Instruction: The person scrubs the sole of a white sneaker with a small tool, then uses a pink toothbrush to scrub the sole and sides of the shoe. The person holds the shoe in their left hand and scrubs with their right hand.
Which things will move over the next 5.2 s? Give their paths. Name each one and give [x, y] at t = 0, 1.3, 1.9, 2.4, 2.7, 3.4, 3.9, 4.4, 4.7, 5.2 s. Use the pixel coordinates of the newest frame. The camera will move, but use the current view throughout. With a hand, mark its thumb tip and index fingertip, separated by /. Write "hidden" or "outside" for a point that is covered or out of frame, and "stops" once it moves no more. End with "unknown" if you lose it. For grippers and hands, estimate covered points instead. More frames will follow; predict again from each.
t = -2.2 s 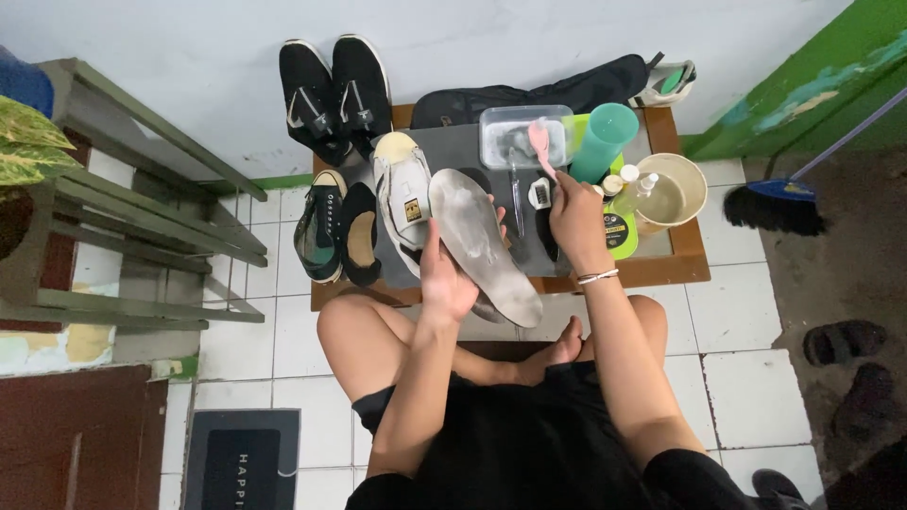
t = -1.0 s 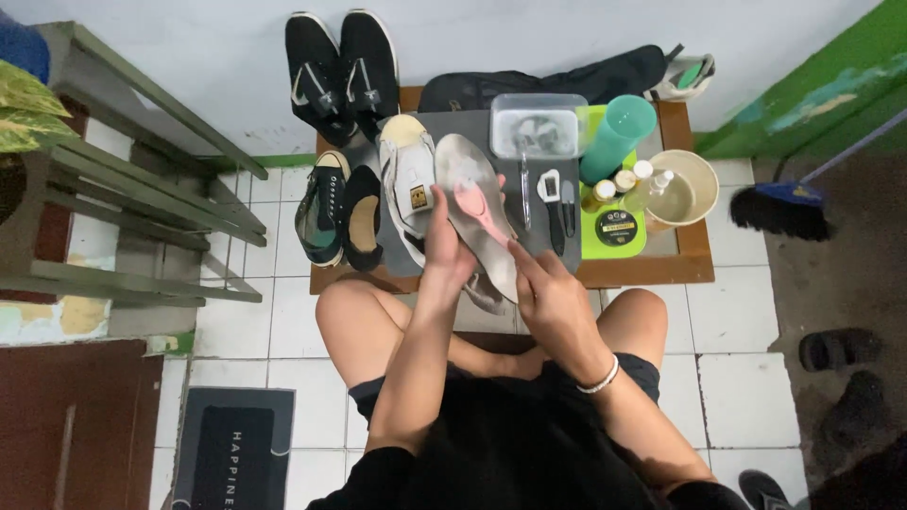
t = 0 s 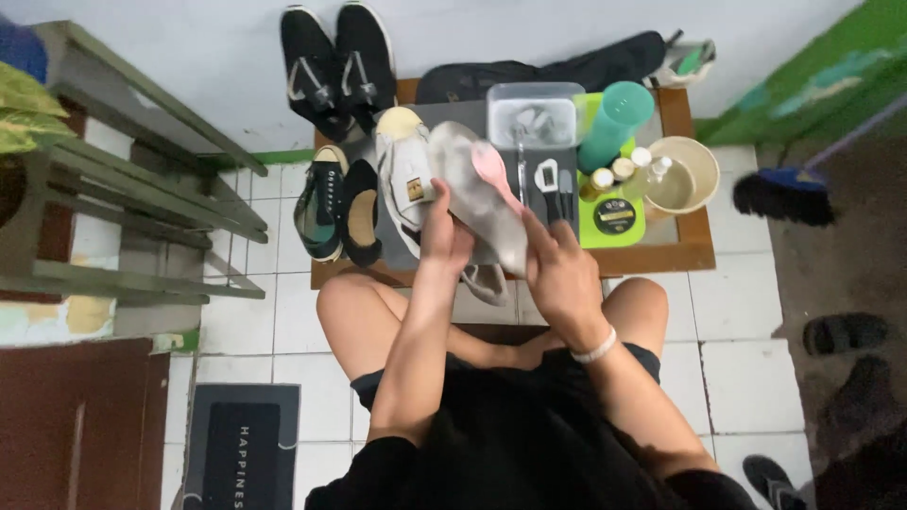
dirty grey-white insole: [479, 197] [484, 200] [480, 203] [476, 211] [481, 215] [484, 209] [471, 210] [457, 199] [483, 214] [484, 213]
pink brush: [505, 188] [489, 178] [481, 185] [481, 206] [482, 194] [493, 169] [489, 179] [481, 200] [489, 168] [484, 180]
left hand: [432, 177]/[465, 174] [442, 181]/[469, 176] [433, 182]/[461, 178] [432, 174]/[457, 168] [436, 173]/[457, 167] [437, 177]/[453, 170] [421, 167]/[427, 167] [403, 171]/[425, 158] [435, 177]/[454, 170] [438, 177]/[452, 172]
right hand: [533, 245]/[525, 216] [526, 231]/[510, 204] [519, 234]/[501, 210] [528, 256]/[503, 229] [522, 240]/[504, 220] [531, 213]/[515, 192] [525, 230]/[511, 205] [519, 248]/[502, 223] [527, 224]/[511, 199] [525, 230]/[505, 205]

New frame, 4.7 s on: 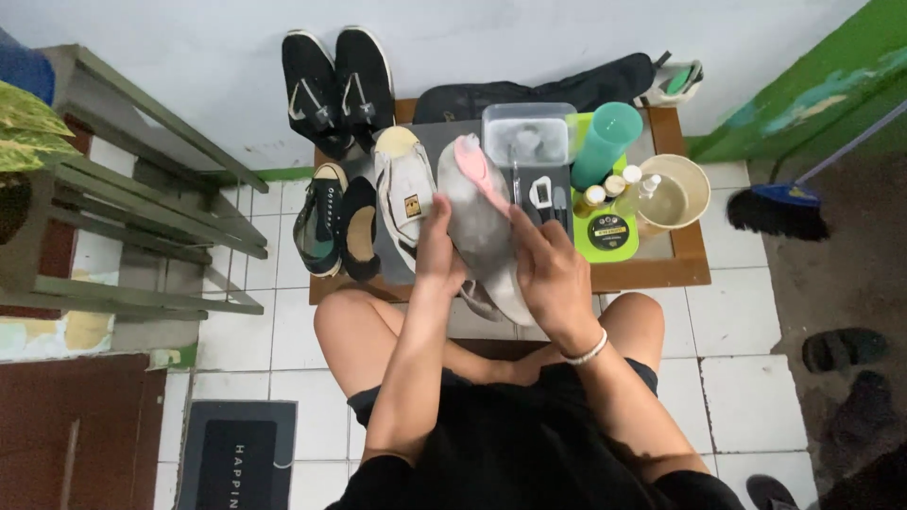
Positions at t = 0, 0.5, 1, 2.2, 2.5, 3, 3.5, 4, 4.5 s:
dirty grey-white insole: [480, 231] [481, 229] [472, 226] [463, 208] [454, 212] [447, 216] [458, 230] [479, 295] [498, 274]
pink brush: [486, 187] [481, 198] [472, 204] [477, 221] [467, 237] [470, 238] [468, 229] [495, 291] [508, 269]
left hand: [433, 194]/[452, 188] [436, 195]/[450, 190] [426, 192]/[447, 188] [422, 193]/[445, 185] [404, 194]/[428, 184] [404, 189]/[414, 185] [409, 223]/[437, 206] [449, 271]/[486, 261] [473, 242]/[490, 238]
right hand: [523, 241]/[507, 216] [521, 247]/[501, 222] [513, 252]/[493, 228] [519, 276]/[503, 242] [508, 287]/[490, 255] [502, 286]/[490, 261] [498, 263]/[490, 245] [521, 331]/[511, 307] [539, 309]/[528, 284]

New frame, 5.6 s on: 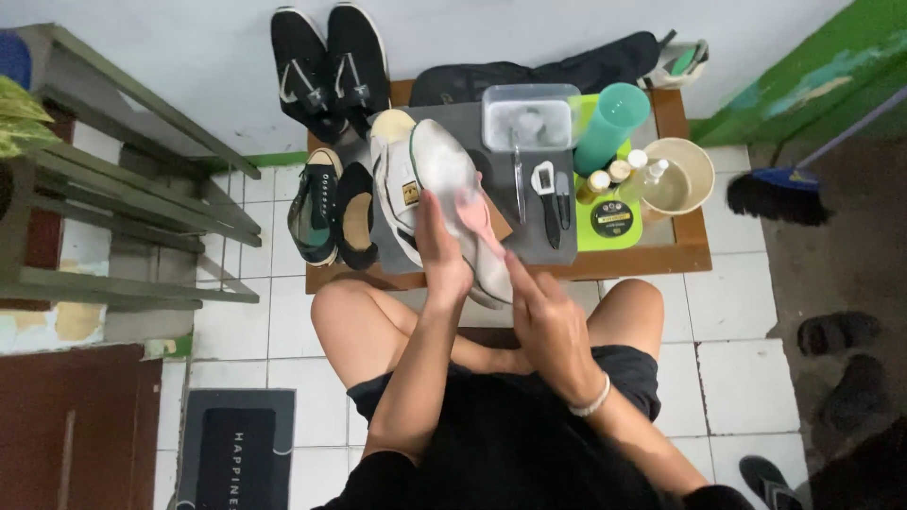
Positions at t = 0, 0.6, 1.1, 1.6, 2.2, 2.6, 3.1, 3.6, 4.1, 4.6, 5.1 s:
dirty grey-white insole: [461, 208] [479, 205] [472, 198] [468, 196] [452, 193] [449, 191] [438, 186] [459, 197] [466, 195] [465, 191] [456, 201]
pink brush: [486, 234] [506, 211] [488, 215] [473, 210] [462, 219] [459, 221] [460, 222] [461, 187] [464, 151] [477, 139] [479, 169]
left hand: [433, 186]/[427, 179] [437, 183]/[465, 178] [430, 186]/[477, 173] [423, 174]/[472, 161] [404, 166]/[459, 166] [402, 169]/[452, 173] [386, 165]/[435, 162] [420, 161]/[474, 191] [436, 166]/[479, 196] [446, 174]/[442, 149] [426, 177]/[438, 160]
right hand: [522, 291]/[506, 254] [534, 266]/[524, 237] [520, 266]/[507, 238] [506, 250]/[497, 233] [499, 262]/[489, 272] [500, 264]/[484, 262] [504, 267]/[481, 240] [501, 236]/[482, 206] [503, 208]/[486, 174] [510, 202]/[493, 165] [513, 228]/[496, 194]

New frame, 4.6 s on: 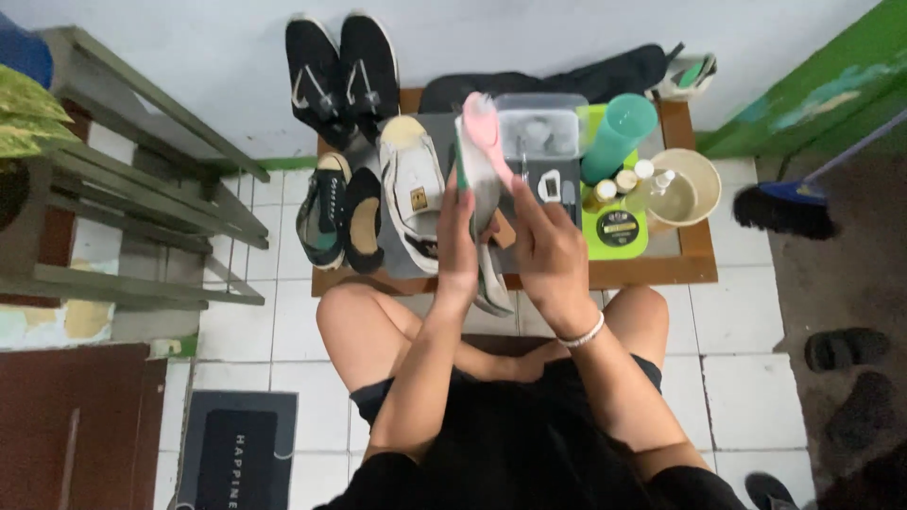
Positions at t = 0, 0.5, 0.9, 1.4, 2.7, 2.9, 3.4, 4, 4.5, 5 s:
dirty grey-white insole: [482, 204] [472, 213] [473, 219] [461, 210] [470, 219] [463, 211] [468, 216] [465, 228] [472, 233] [486, 234]
pink brush: [496, 154] [498, 184] [500, 183] [487, 213] [485, 210] [486, 241] [491, 241] [485, 225] [490, 225] [500, 204]
left hand: [465, 187]/[461, 163] [445, 189]/[456, 173] [444, 185]/[454, 186] [417, 168]/[440, 168] [423, 187]/[452, 187] [421, 180]/[449, 178] [436, 208]/[464, 187] [423, 218]/[449, 192] [441, 219]/[467, 195] [452, 219]/[477, 204]
right hand: [526, 216]/[511, 180] [528, 242]/[512, 208] [530, 239]/[514, 206] [526, 272]/[507, 233] [514, 248]/[513, 282] [508, 282]/[508, 304] [515, 287]/[513, 294] [511, 269]/[515, 279] [514, 267]/[518, 284] [523, 251]/[525, 265]

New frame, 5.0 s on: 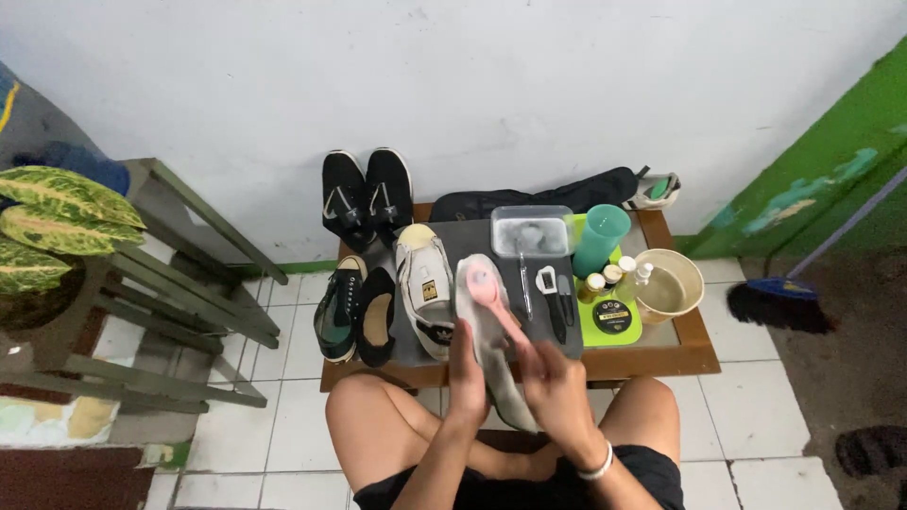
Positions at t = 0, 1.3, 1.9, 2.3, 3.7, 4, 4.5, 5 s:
dirty grey-white insole: [490, 340] [490, 342] [466, 326] [484, 341] stops
pink brush: [500, 313] [497, 340] [489, 353] [501, 347] [508, 325] [499, 346] [490, 349] [487, 358]
left hand: [460, 327]/[481, 314] [462, 328]/[479, 310] [438, 318]/[465, 308] [456, 328]/[483, 314] [457, 332]/[479, 321] [454, 332]/[479, 319] stops
right hand: [522, 354]/[525, 367] [519, 376]/[516, 387] [515, 385]/[519, 396] [524, 385]/[525, 391] [527, 360]/[533, 376] [520, 384]/[523, 391] [511, 386]/[512, 411] [513, 392]/[511, 419]

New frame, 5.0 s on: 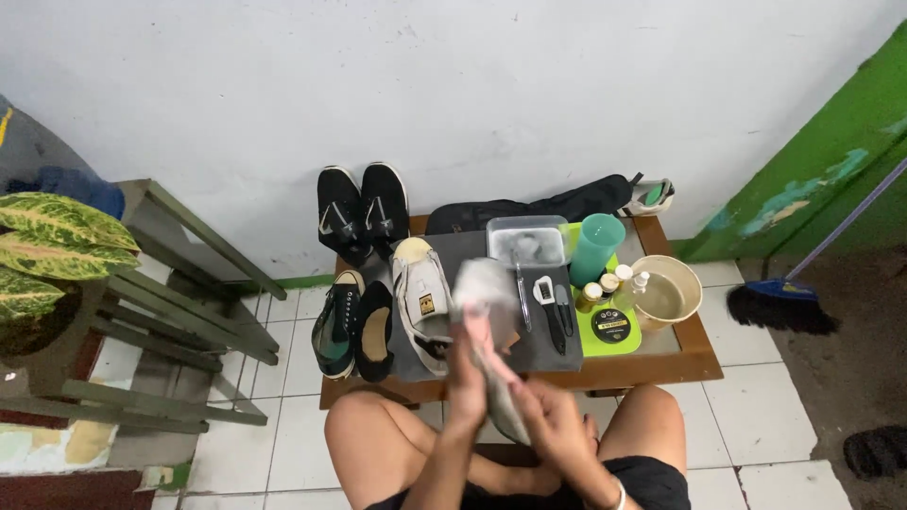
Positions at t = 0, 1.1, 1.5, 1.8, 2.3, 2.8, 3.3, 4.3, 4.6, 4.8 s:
dirty grey-white insole: [492, 344] [478, 320] [480, 330] [479, 326] [487, 331] [491, 335] [489, 324] stops
pink brush: [493, 360] [491, 356] [493, 344] [497, 341] [507, 333] [508, 328] [513, 334] [526, 314] stops
left hand: [455, 334]/[485, 324] [449, 318]/[480, 317] [441, 333]/[466, 308] [436, 324]/[462, 302] [444, 327]/[476, 302] [452, 334]/[472, 319] [444, 321]/[468, 300] [457, 292]/[466, 292] [453, 303]/[471, 297] [452, 294]/[461, 302]
right hand: [521, 393]/[519, 420] [512, 393]/[517, 413] [514, 379]/[518, 393] [518, 376]/[524, 395] [526, 370]/[532, 389] [527, 361]/[530, 377] [541, 376]/[546, 389] [543, 346]/[558, 377] [546, 344]/[558, 379] [547, 350]/[561, 385]

